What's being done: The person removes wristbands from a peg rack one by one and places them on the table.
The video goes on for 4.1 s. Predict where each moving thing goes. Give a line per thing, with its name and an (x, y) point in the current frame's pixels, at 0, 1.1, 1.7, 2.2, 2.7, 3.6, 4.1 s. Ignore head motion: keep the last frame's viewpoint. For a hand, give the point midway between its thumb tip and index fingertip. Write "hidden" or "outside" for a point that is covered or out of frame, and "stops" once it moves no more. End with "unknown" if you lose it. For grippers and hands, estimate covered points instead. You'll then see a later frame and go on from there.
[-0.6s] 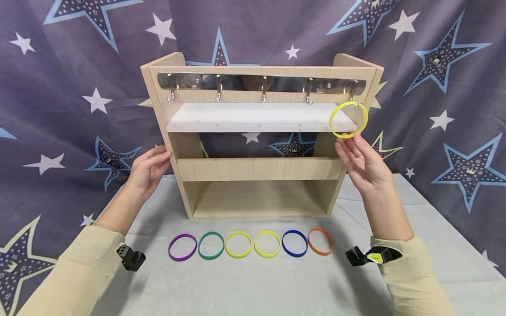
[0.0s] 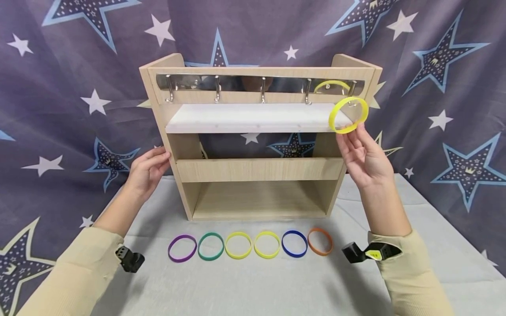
yellow silicone wristband: (349, 115) (324, 135) (304, 164) (291, 181) (289, 197) (309, 215) (325, 221)
right hand: (349, 121) (328, 137) (309, 164) (299, 179) (298, 193) (315, 211) (328, 215)

